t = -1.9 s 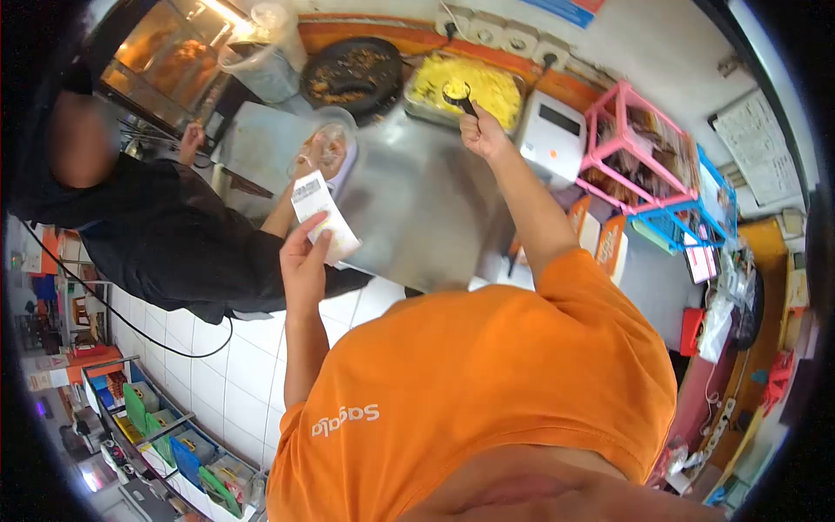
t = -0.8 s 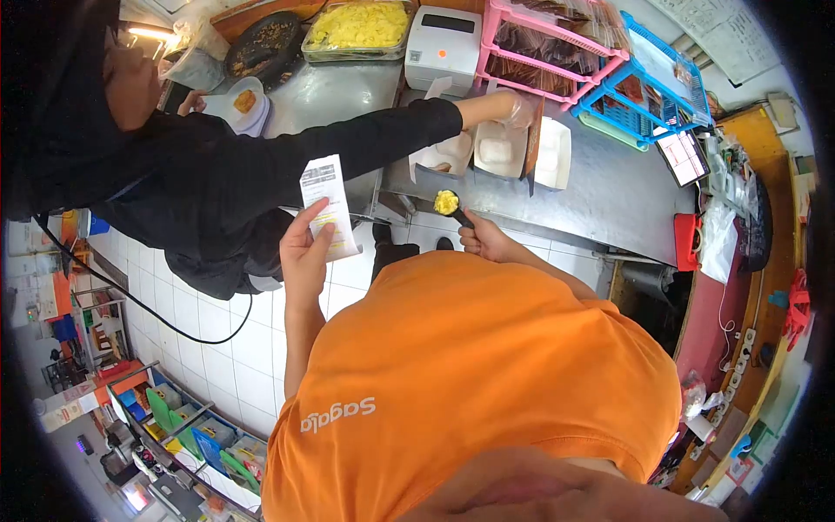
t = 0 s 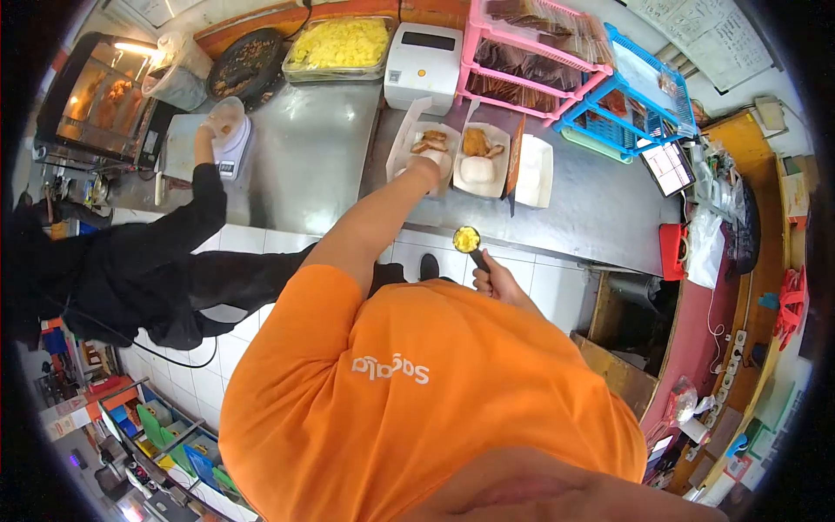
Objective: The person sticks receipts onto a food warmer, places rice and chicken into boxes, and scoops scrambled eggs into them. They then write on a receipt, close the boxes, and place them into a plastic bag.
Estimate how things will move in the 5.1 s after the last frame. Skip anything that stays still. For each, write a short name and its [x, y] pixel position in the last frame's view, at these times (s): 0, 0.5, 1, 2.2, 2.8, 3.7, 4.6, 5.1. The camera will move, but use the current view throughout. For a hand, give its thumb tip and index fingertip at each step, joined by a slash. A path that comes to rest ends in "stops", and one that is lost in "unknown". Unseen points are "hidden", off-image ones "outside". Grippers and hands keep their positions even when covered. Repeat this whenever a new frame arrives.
white paper receipt: hidden hidden [387, 138] [161, 222] [163, 197] [167, 233] [171, 226] [171, 205]
black measuring scoop: [468, 243] [447, 213] [426, 184] [299, 40] [292, 43] [306, 47] [290, 57] [280, 56]
left hand: [430, 182]/[430, 176] [433, 171]/[430, 168] [392, 117]/[394, 110] [147, 210]/[156, 223] [150, 185]/[158, 200] [157, 222]/[166, 233] [159, 214]/[167, 228] [160, 194]/[168, 209]

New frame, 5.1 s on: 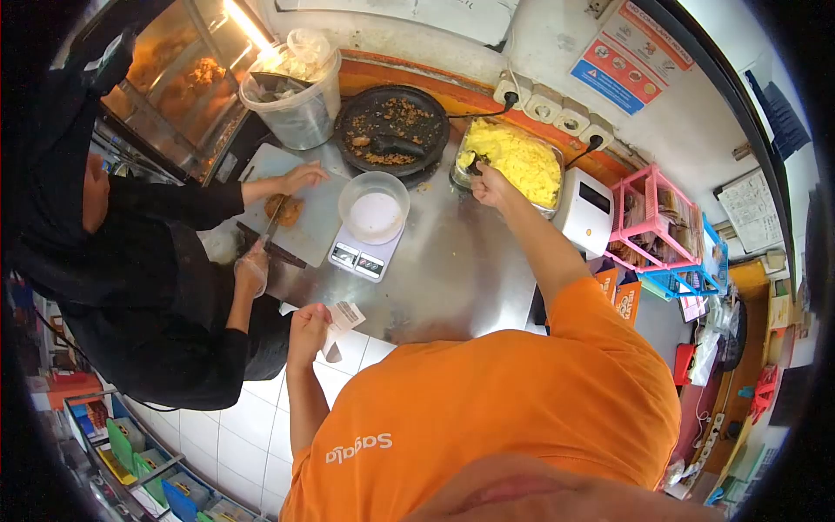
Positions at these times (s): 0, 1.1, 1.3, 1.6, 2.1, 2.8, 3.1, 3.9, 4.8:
white paper receipt: [341, 324] [464, 341] [512, 355] [531, 374] [433, 364] [339, 346] [363, 357] [391, 361] [580, 391]
black measuring scoop: [476, 164] [631, 293] [630, 319] [611, 322] [607, 254] [492, 134] [478, 157] [530, 175] [642, 339]
left hand: [321, 303]/[328, 325] [453, 313]/[446, 336] [509, 332]/[498, 353] [531, 356]/[518, 373] [424, 346]/[422, 363] [320, 329]/[329, 348] [349, 340]/[353, 358] [378, 345]/[378, 363] [580, 397]/[580, 387]
right hand: [477, 163]/[479, 175] [626, 303]/[620, 324] [624, 327]/[617, 342] [593, 327]/[603, 314] [586, 255]/[590, 234] [482, 138]/[483, 142] [477, 162]/[481, 156] [518, 171]/[517, 182] [623, 339]/[628, 327]

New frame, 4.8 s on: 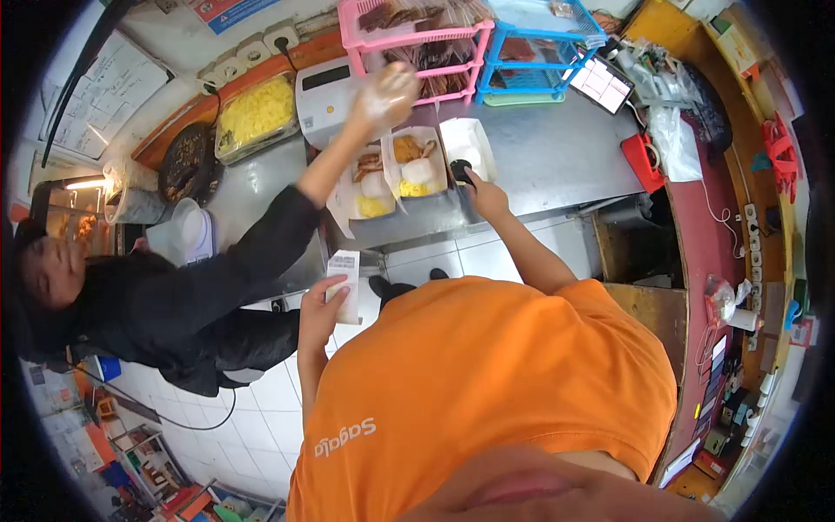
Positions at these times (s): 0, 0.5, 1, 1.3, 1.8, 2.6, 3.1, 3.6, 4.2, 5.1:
white paper receipt: [343, 286] [333, 315] [275, 323] [250, 327] [146, 314] [106, 304] [107, 297] [113, 293] [116, 295] [183, 187]
black measuring scoop: [462, 171] [550, 156] [396, 24] [232, 94] hidden hidden hidden [228, 143] stops
left hand: [345, 292]/[346, 280] [337, 317]/[336, 308] [293, 323]/[294, 319] [248, 333]/[249, 328] [139, 330]/[144, 308] [107, 331]/[108, 296] [108, 323]/[109, 289] [113, 320]/[113, 288] [115, 320]/[113, 291] [180, 207]/[193, 194]
right hand: [471, 184]/[473, 166] [552, 164]/[549, 163] [389, 66]/[394, 41] [227, 120]/[235, 103] [173, 174]/[170, 153] [121, 219]/[114, 220] [103, 215]/[102, 210] [104, 210]/[105, 199] [109, 210]/[111, 203] [182, 190]/[186, 188]

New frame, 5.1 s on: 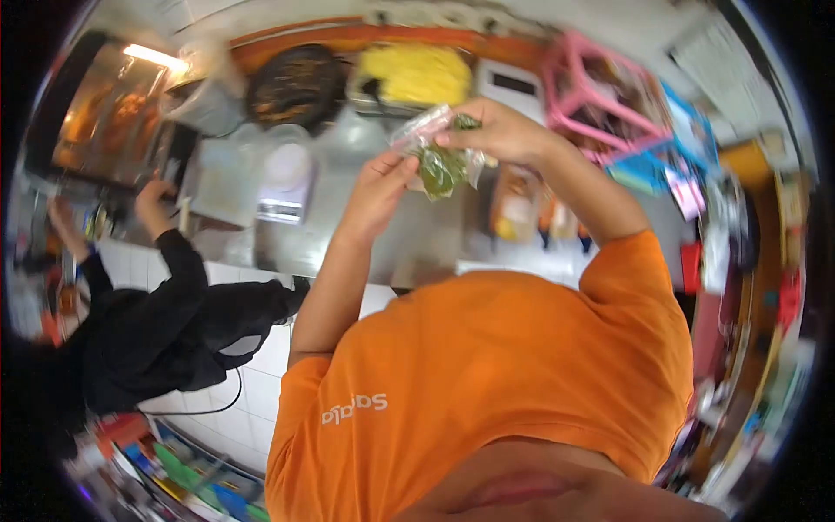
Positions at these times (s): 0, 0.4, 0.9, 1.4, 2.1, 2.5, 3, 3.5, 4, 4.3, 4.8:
white paper receipt: [417, 130] [559, 191] [549, 208] [505, 212] [360, 239] [353, 256] [539, 161] [575, 244] [565, 268] [552, 243] [514, 211]
green sauce packets: [446, 159] [589, 208] [590, 218] [591, 226] stops
brown sauce packets: hidden hidden hidden hidden hidden hidden [604, 61] [603, 66] [596, 107] [545, 205] [582, 213]
left hand: [406, 156]/[422, 147] [562, 205]/[552, 204] [552, 228]/[544, 222] [500, 218]/[502, 214] [343, 243]/[360, 235] [338, 262]/[346, 255] [527, 158]/[531, 163] [563, 246]/[569, 242] [553, 274]/[560, 265] [534, 246]/[548, 241] [492, 201]/[509, 208]
right hand: [437, 141]/[425, 137] [605, 206]/[603, 202] [630, 211]/[627, 211] [610, 220]/[609, 209] [384, 104]/[373, 92] [301, 88]/[287, 68] [606, 68]/[599, 51] [609, 54]/[605, 46] [622, 120]/[618, 115] [573, 206]/[565, 199] [597, 201]/[590, 188]

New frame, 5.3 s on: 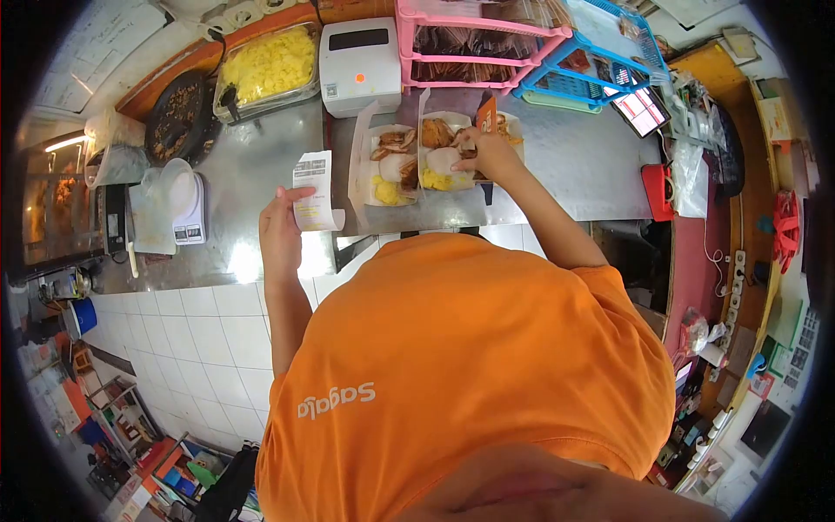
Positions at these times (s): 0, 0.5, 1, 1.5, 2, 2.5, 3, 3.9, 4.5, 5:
white paper receipt: [313, 192] [357, 179] [566, 129] [598, 160] [600, 154] hidden hidden [595, 155] [604, 160] [598, 154]
brown sauce packets: [467, 153] [514, 155] [514, 164] stops
black pen: hidden hidden hidden hidden [657, 142] [611, 147] [609, 148] [614, 156] [629, 164] [622, 165]
left hand: [276, 190]/[309, 190] [320, 175]/[354, 176] [568, 136]/[563, 115] [596, 168]/[596, 149] [598, 167]/[593, 143] unknown
right hand: [458, 164]/[464, 143] [520, 141]/[524, 128] [654, 143]/[656, 145] [673, 154]/[672, 157] [654, 142]/[649, 138] [603, 146]/[601, 149] [601, 149]/[602, 149] [605, 157]/[607, 158] [616, 158]/[615, 158] [612, 163]/[611, 163]

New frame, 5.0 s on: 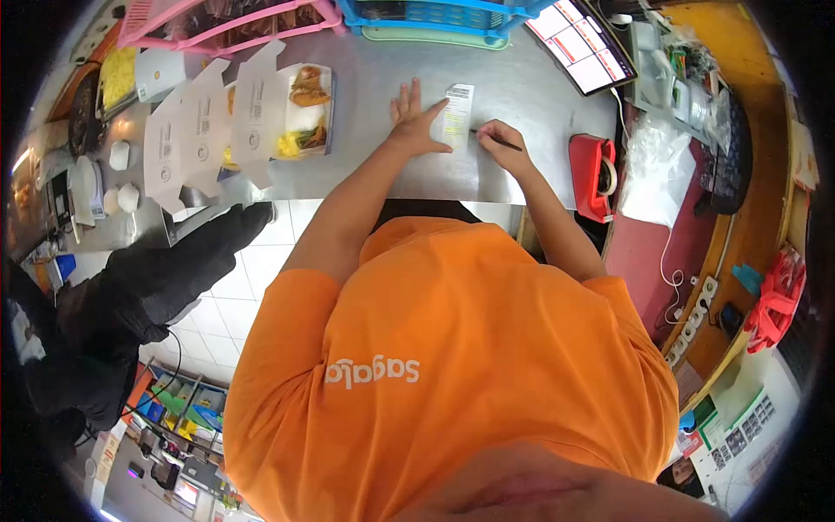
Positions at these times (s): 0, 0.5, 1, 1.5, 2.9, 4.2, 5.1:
white paper receipt: [457, 120] [457, 120] [458, 120] hidden [456, 119] [568, 160] hidden
black pen: [498, 141] [489, 136] [483, 157] [477, 143] [483, 151] hidden hidden
orange and white meal box: [215, 128] [215, 128] [215, 128] [215, 128] [215, 128] [215, 128] [250, 158]
right hand: [479, 136]/[480, 134] [472, 134]/[474, 133] [468, 154]/[469, 151] [462, 138]/[462, 136] [465, 155]/[467, 153] [584, 151]/[614, 126] [196, 180]/[197, 175]

